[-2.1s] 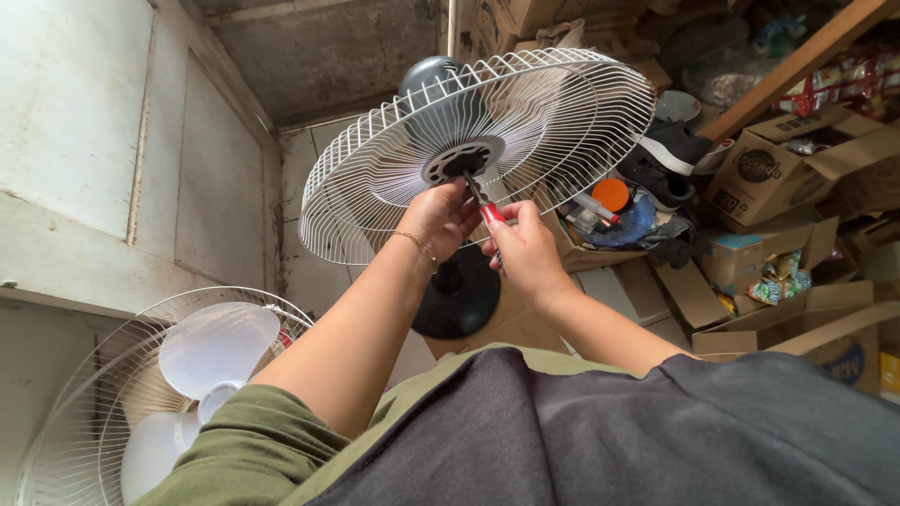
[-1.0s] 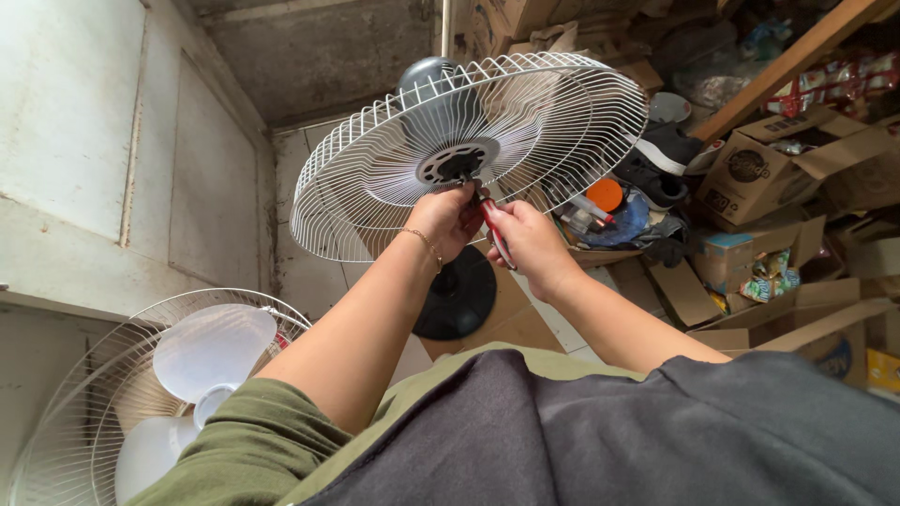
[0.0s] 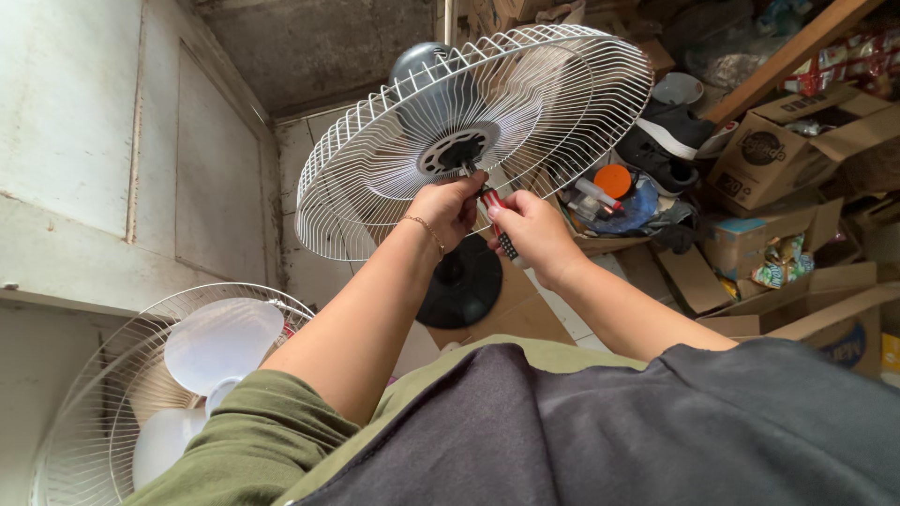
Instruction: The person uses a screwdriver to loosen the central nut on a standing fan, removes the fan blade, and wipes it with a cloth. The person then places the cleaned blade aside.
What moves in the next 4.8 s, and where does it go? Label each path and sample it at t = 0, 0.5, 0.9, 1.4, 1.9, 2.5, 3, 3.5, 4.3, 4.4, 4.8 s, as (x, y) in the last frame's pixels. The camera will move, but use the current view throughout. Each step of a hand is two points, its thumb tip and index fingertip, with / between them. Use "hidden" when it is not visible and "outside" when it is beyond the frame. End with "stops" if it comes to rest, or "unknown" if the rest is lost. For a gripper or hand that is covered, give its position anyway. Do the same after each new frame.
left hand: (482, 173)/(477, 180) (479, 174)/(483, 181) (480, 173)/(486, 179) (476, 173)/(485, 178) (478, 172)/(476, 183) (470, 176)/(482, 177) (472, 177)/(477, 179) (473, 179)/(471, 185) (464, 180)/(477, 180) stops
right hand: (492, 208)/(493, 215) (489, 214)/(497, 212) (483, 216)/(499, 207) (487, 209)/(491, 211) (493, 205)/(488, 220) (499, 207)/(489, 211) (496, 205)/(487, 214) (490, 212)/(484, 209) (480, 226)/(492, 214) (483, 224)/(491, 216) (485, 218)/(488, 217)

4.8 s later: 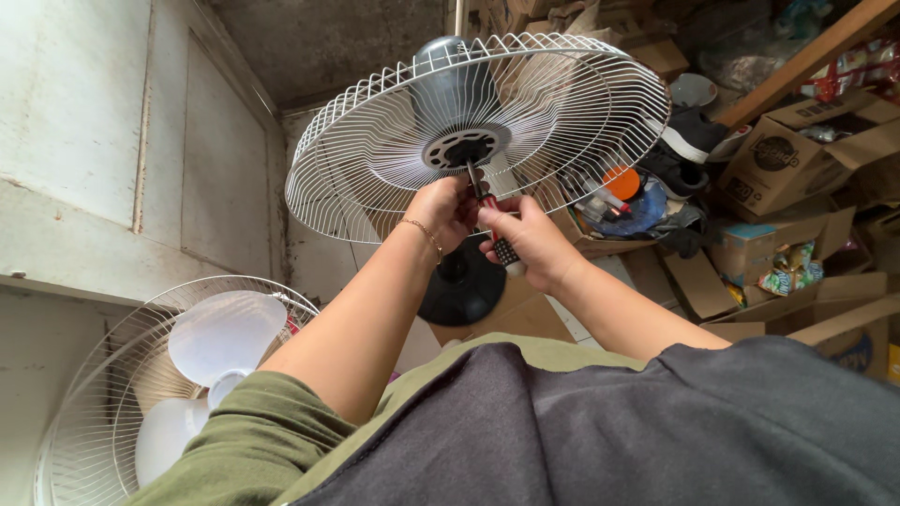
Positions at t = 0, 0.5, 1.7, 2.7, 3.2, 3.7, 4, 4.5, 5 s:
red, white and black handled screwdriver: (492, 215) (521, 221) (492, 215) (494, 211) (493, 213) (496, 207) (492, 207) (495, 207) (488, 205)
standing fan with white wire guard: (468, 142) (473, 149) (463, 149) (453, 149) (450, 148) (452, 145) (457, 145) stops
right hand: (491, 213)/(494, 213) (524, 221)/(523, 224) (487, 212)/(494, 211) (488, 229)/(505, 218) (489, 238)/(514, 216) (486, 227)/(511, 209) (499, 197)/(494, 209) (478, 217)/(505, 185) (478, 222)/(501, 208)

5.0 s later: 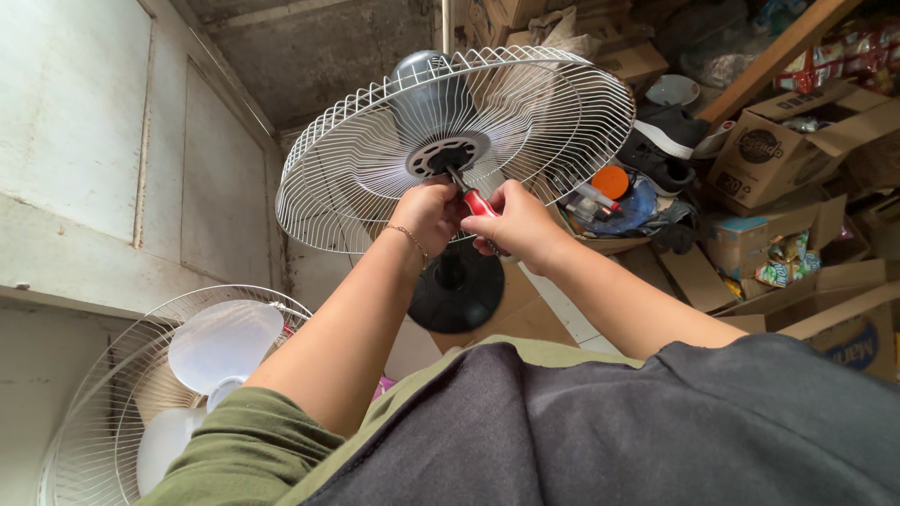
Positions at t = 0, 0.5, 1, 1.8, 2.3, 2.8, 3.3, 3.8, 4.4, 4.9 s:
red, white and black handled screwdriver: (478, 207) (475, 209) (478, 217) (490, 221) (484, 210) (491, 215) (484, 219) stops
left hand: (452, 187)/(462, 183) (459, 175)/(468, 185) (464, 180)/(469, 183) (455, 179)/(466, 176) (461, 184)/(468, 179) (462, 182)/(467, 180) (462, 176)/(468, 179) (468, 176)/(471, 185) (462, 175)/(468, 182) (458, 171)/(466, 184)
right hand: (470, 224)/(491, 209) (465, 212)/(485, 210) (465, 219)/(485, 218) (493, 217)/(489, 229) (480, 209)/(488, 213) (492, 217)/(492, 223) (481, 201)/(480, 212) (475, 218)/(482, 208) (472, 214)/(487, 214) (467, 228)/(482, 221)

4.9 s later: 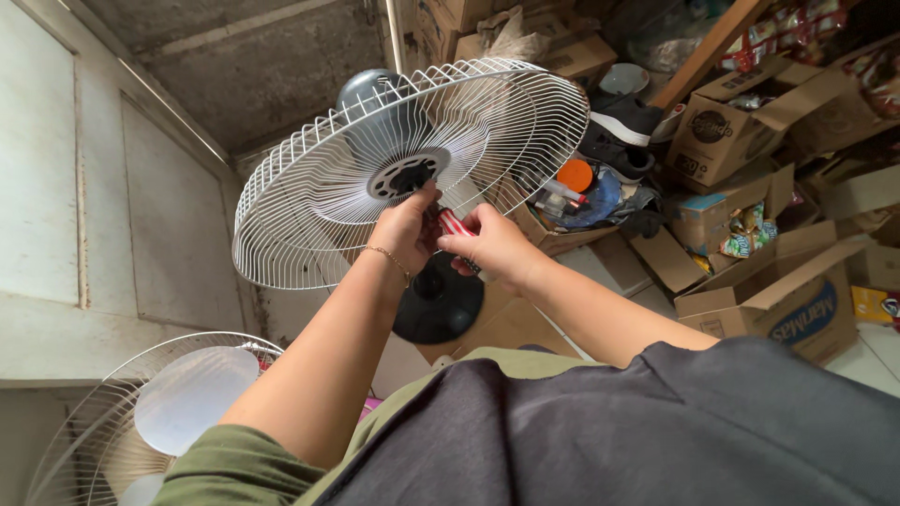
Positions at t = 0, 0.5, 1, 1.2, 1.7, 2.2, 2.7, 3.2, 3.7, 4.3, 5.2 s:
red, white and black handled screwdriver: (454, 228) (461, 230) (447, 219) (444, 224) (436, 229) (441, 231) (437, 228) (440, 241) (441, 237) (441, 239) (458, 233)
standing fan with white wire guard: (409, 171) (410, 171) (411, 169) (408, 170) (398, 172) (398, 172) (396, 171) (396, 174) (395, 173) (397, 174) (389, 178)
left hand: (430, 183)/(439, 195) (423, 191)/(435, 194) (417, 192)/(437, 195) (414, 190)/(438, 193) (408, 188)/(431, 192) (414, 184)/(429, 195) (403, 187)/(425, 195) (406, 190)/(425, 197) (404, 186)/(428, 197) (410, 189)/(431, 200) (404, 193)/(413, 196)
right hand: (443, 239)/(458, 230) (464, 222)/(460, 240) (440, 228)/(450, 221) (437, 233)/(450, 227) (429, 243)/(445, 236) (433, 242)/(446, 240) (431, 232)/(447, 235) (444, 221)/(438, 244) (443, 219)/(437, 239) (440, 215)/(431, 238) (463, 239)/(467, 250)

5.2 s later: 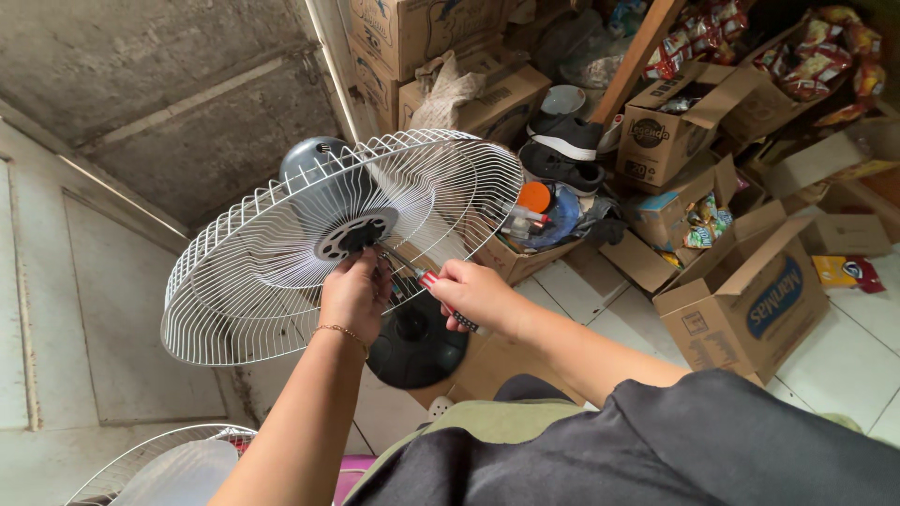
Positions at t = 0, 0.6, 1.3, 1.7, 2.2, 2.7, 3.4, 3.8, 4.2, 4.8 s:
red, white and black handled screwdriver: (429, 281) (414, 278) (414, 298) (415, 294) (415, 292) stops
left hand: (370, 247)/(381, 248) (380, 252)/(387, 251) (391, 249)/(395, 251) (390, 250)/(391, 256) (390, 250)/(391, 254) (389, 249)/(388, 251) (383, 252)/(387, 254) stops
right hand: (434, 287)/(441, 297) (416, 280)/(422, 290) (408, 283)/(408, 302) (407, 291)/(413, 293) (407, 291)/(415, 296) (408, 295)/(418, 292) (404, 291)/(415, 291) (412, 282)/(411, 297) (408, 286)/(413, 294) (414, 292)/(415, 286)

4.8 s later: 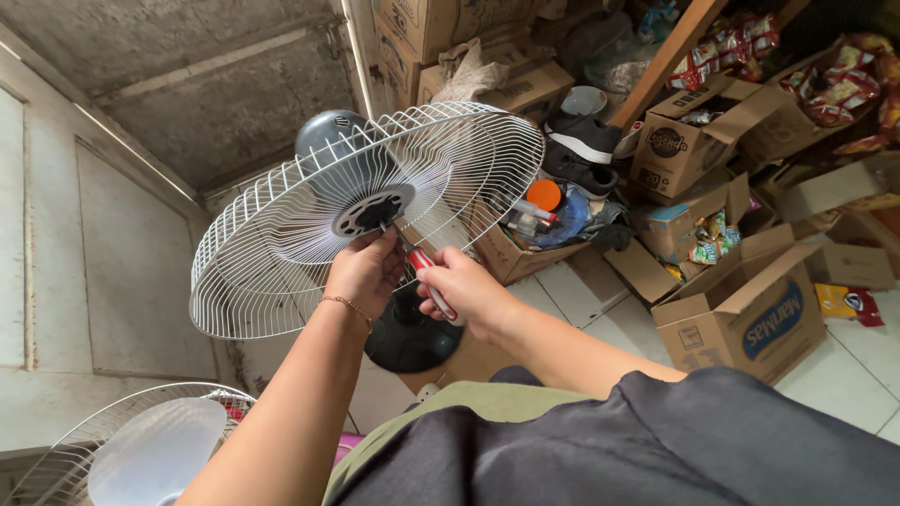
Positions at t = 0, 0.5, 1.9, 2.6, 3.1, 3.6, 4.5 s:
red, white and black handled screwdriver: (423, 267) (430, 274) (416, 287) (413, 275) stops
left hand: (391, 229)/(394, 228) (372, 226)/(387, 230) (390, 228)/(404, 230) (385, 226)/(402, 226) (380, 229)/(400, 230) (375, 221)/(399, 228) (386, 224)/(400, 226)
right hand: (422, 272)/(422, 267) (433, 283)/(431, 279) (411, 294)/(410, 285) (412, 265)/(414, 274) (418, 258)/(410, 275) (419, 265)/(412, 283) (409, 276)/(411, 276)

